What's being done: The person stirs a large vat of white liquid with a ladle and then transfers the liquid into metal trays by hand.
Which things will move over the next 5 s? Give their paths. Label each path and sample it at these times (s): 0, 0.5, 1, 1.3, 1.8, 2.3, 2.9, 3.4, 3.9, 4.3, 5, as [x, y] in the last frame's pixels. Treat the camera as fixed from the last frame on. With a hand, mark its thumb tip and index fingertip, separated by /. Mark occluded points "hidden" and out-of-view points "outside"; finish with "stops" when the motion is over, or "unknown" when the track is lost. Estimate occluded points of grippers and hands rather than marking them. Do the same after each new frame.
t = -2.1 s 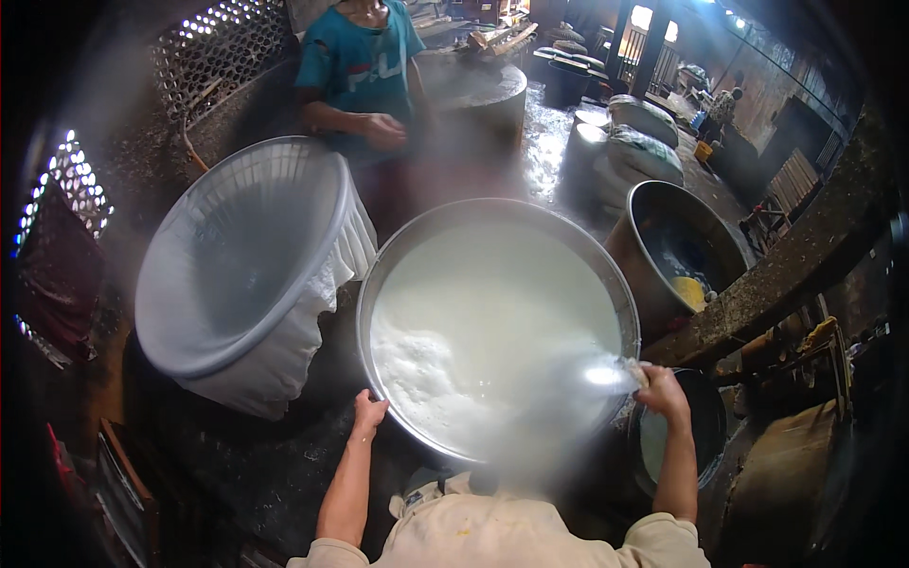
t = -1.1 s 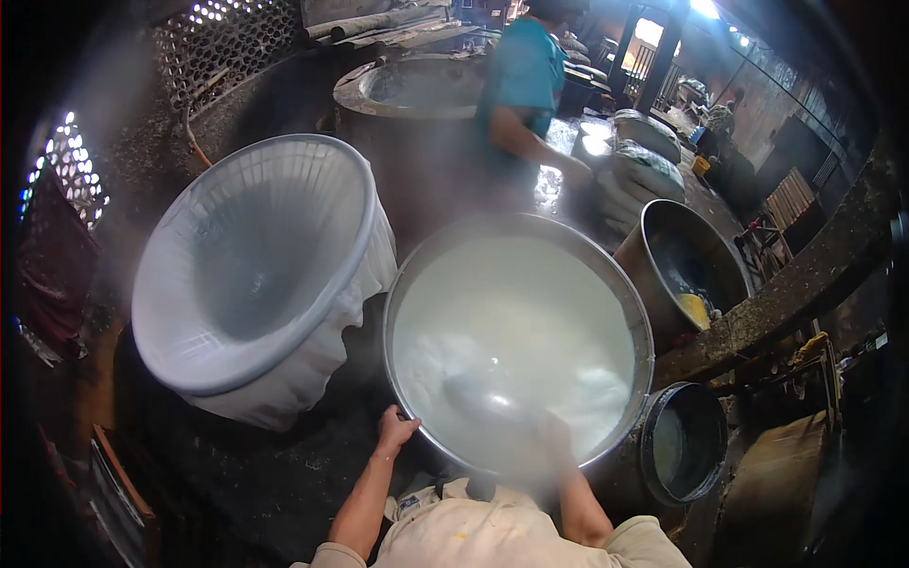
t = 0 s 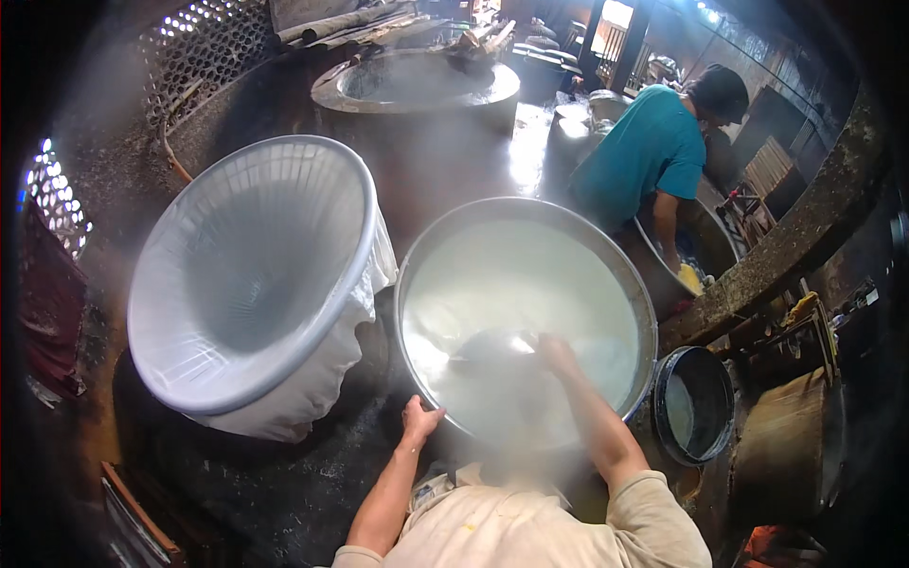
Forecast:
round metal scoop with handle: [494, 361] [573, 405] [614, 321] [581, 335] [514, 386] [461, 379] [464, 345] [545, 398] [617, 364] [586, 336] [497, 386]
left hand: [443, 410]/[428, 405] [434, 409]/[424, 403] [427, 406]/[406, 399] [425, 406]/[406, 400] [432, 412]/[423, 407] [445, 416]/[429, 411] [438, 415]/[426, 407] [436, 413]/[417, 402] [426, 409]/[411, 401] [431, 404]/[415, 398] [437, 411]/[425, 407]
right hand: [536, 355]/[539, 344] [608, 400]/[607, 388] [657, 344]/[656, 325] [618, 351]/[619, 338] [560, 398]/[562, 384] [530, 404]/[529, 377] [508, 342]/[510, 332] [580, 402]/[584, 391] [664, 370]/[658, 354] [625, 352]/[627, 340] [548, 409]/[551, 392]

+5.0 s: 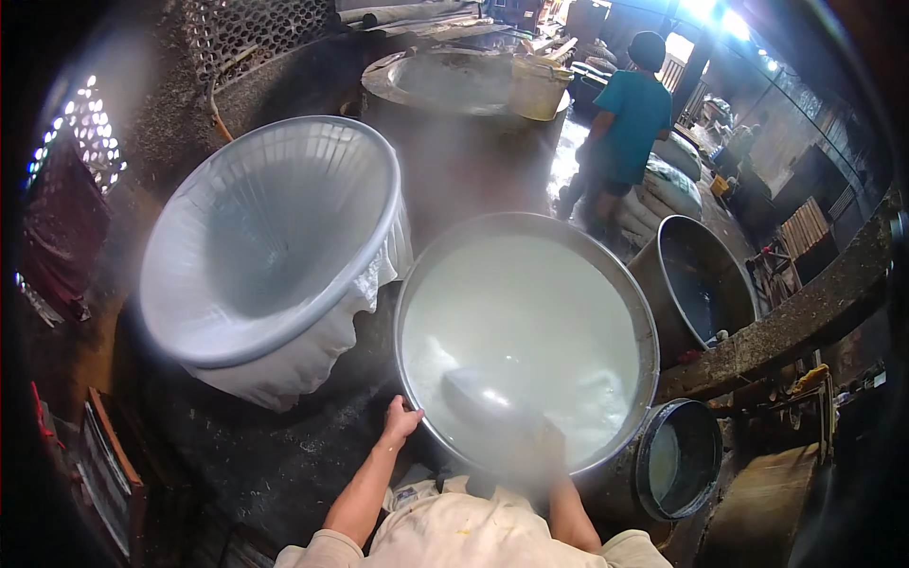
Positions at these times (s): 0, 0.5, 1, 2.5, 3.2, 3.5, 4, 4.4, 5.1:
round metal scoop with handle: [486, 400] [426, 343] [466, 362] [573, 396] [468, 425] [450, 422] [432, 424] [312, 531] [317, 490]
left hand: [422, 411]/[412, 404] [428, 415]/[415, 404] [432, 411]/[419, 399] [413, 408]/[398, 396] [426, 415]/[413, 401] [427, 419]/[421, 410] [356, 455]/[353, 451] [317, 524]/[313, 519] [277, 532]/[277, 531]
right hand: [531, 434]/[539, 417] [511, 387]/[520, 363] [523, 368]/[530, 361] [600, 419]/[608, 402] [520, 465]/[531, 446] [502, 473]/[508, 457] [482, 478]/[488, 473] [434, 422]/[406, 403] [426, 402]/[421, 389]

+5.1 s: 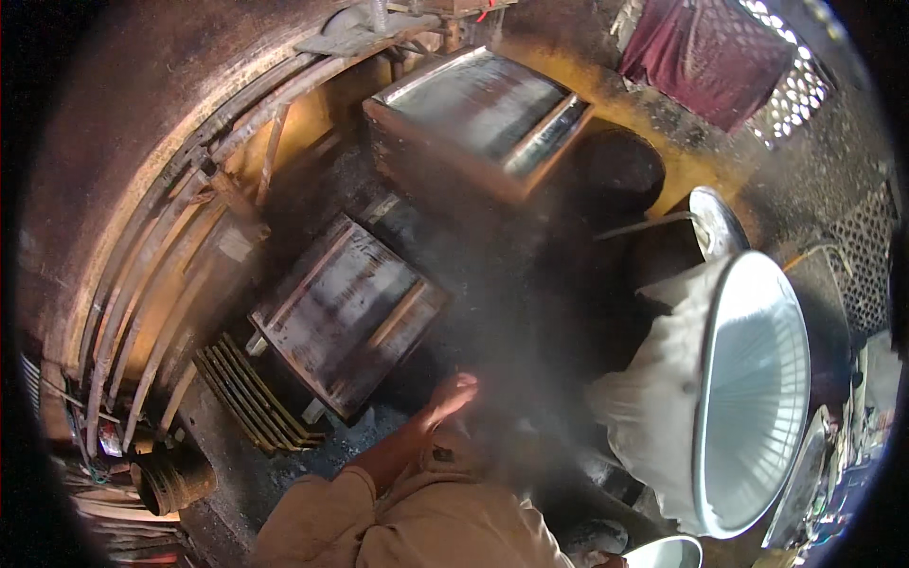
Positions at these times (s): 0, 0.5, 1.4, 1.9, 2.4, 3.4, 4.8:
round metal scoop with handle: [594, 541] hidden hidden hidden hidden [536, 446] hidden
wood-framed metal tray: [479, 111] [479, 111] [492, 114] [493, 116] [494, 145] [473, 149] [302, 294]
left hand: [476, 387]/[473, 381] [418, 314]/[415, 312] [429, 107]/[411, 96] [428, 142]/[400, 131] [430, 187]/[429, 195] [426, 176]/[427, 183] [292, 354]/[297, 357]
right hand: [593, 548]/[601, 541] [565, 264]/[570, 251] [604, 115]/[601, 120] [599, 126]/[597, 125] [615, 174]/[612, 179] [534, 98]/[537, 104] [372, 212]/[389, 210]

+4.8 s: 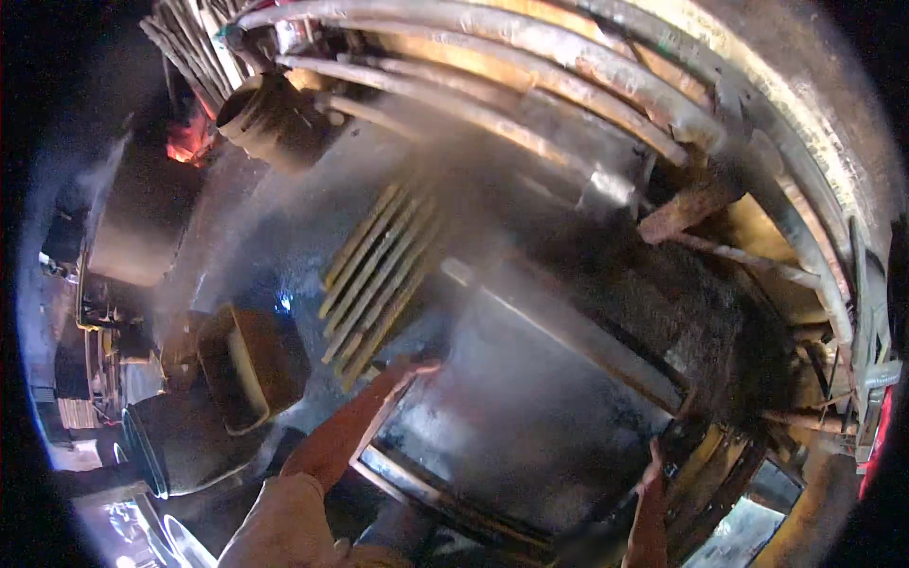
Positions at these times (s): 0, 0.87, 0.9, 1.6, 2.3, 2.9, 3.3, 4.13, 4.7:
wood-framed metal tray: [528, 405] [515, 444] [516, 444] [502, 471] [510, 475] [522, 475] [557, 481] stops
wood-framed metal tray: [753, 525] [753, 525] [753, 525] [753, 525] [753, 525] [753, 525] [753, 525] [712, 526] [716, 567]
left hand: [440, 371]/[441, 364] [364, 421]/[375, 414] [363, 423]/[374, 416] [360, 440]/[367, 434] [363, 441]/[375, 433] [413, 483]/[438, 476] outside [591, 566]/[589, 554] outside
right hand: [652, 439]/[654, 443] [554, 543]/[567, 543] [559, 545]/[565, 548] [552, 547]/[557, 533] [553, 549]/[565, 536] [523, 553]/[536, 543] outside/[680, 559] outside outside

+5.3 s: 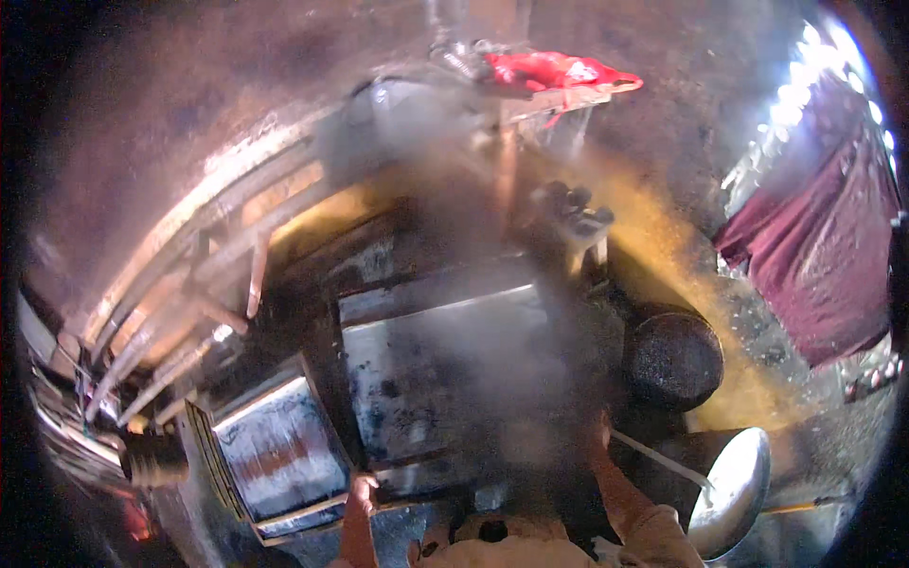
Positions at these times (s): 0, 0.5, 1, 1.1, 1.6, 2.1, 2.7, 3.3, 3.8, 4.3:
wood-framed metal tray: [462, 381] [455, 375] [440, 380] [433, 390] [339, 428] [260, 449] [256, 457] [264, 466] [262, 472] [265, 447]
left hand: [376, 502]/[374, 487] [380, 452]/[387, 453] [374, 403]/[379, 404] [369, 408]/[373, 409] [285, 439]/[290, 438] [224, 446]/[226, 448] [257, 529]/[269, 531] [265, 525]/[269, 525] [256, 530]/[262, 529] [378, 505]/[395, 493]
right hand: [582, 418]/[590, 410] [579, 366]/[594, 356] [559, 340]/[570, 338] [554, 340]/[563, 340] [453, 369]/[462, 372] [334, 403]/[348, 405] [390, 470]/[396, 467] [397, 477]/[398, 471] [401, 499]/[403, 487] [401, 491]/[394, 486]

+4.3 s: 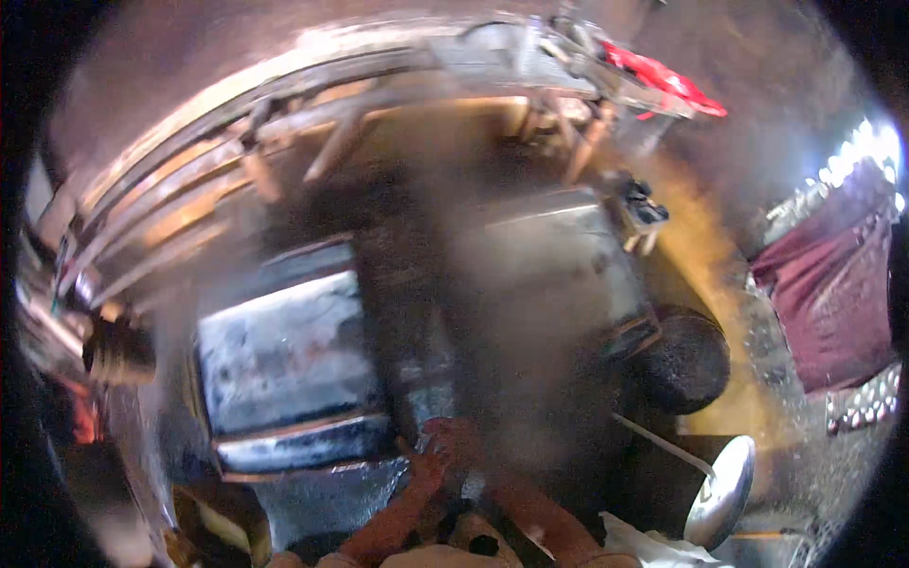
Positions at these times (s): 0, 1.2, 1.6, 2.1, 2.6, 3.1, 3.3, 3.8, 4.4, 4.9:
wood-framed metal tray: [554, 291] [538, 289] [593, 289] [541, 295] [522, 306] [529, 299] [522, 296] [522, 299] [398, 324] [288, 336]
left hand: [399, 441]/[423, 430] [399, 378]/[398, 378] [522, 336]/[504, 334] [421, 356]/[419, 353] [425, 385]/[419, 382] [438, 348]/[426, 351] [443, 316]/[435, 323] [461, 321]/[438, 316] [317, 352]/[314, 346] [213, 351]/[212, 365]
right hand: [437, 428]/[428, 421] [602, 371]/[612, 365] [581, 374]/[590, 363] [594, 384]/[607, 375] [605, 393]/[617, 384] [608, 329]/[615, 321] [602, 322]/[606, 316] [604, 305]/[603, 305] [533, 284]/[535, 283] [418, 296]/[423, 300]

